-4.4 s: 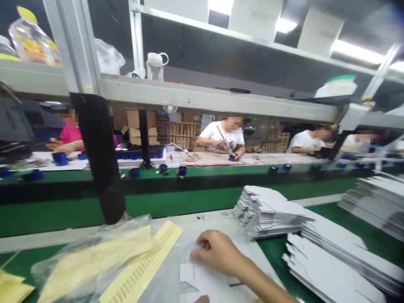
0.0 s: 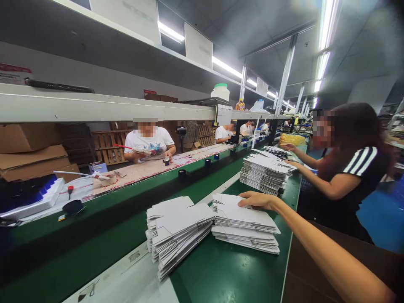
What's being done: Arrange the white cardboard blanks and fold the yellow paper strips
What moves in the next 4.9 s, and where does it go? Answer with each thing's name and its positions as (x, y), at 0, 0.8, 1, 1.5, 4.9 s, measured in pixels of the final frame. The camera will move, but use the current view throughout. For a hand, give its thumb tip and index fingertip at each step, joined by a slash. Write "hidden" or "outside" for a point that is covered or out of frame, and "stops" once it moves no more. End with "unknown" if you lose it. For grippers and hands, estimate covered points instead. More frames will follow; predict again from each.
stack of white cardboard blanks: (243, 224) (243, 226) (247, 227) (252, 225) hidden
right hand: (237, 203)/(237, 203) (223, 201)/(228, 204) (227, 205)/(234, 211) (234, 203)/(237, 201) unknown

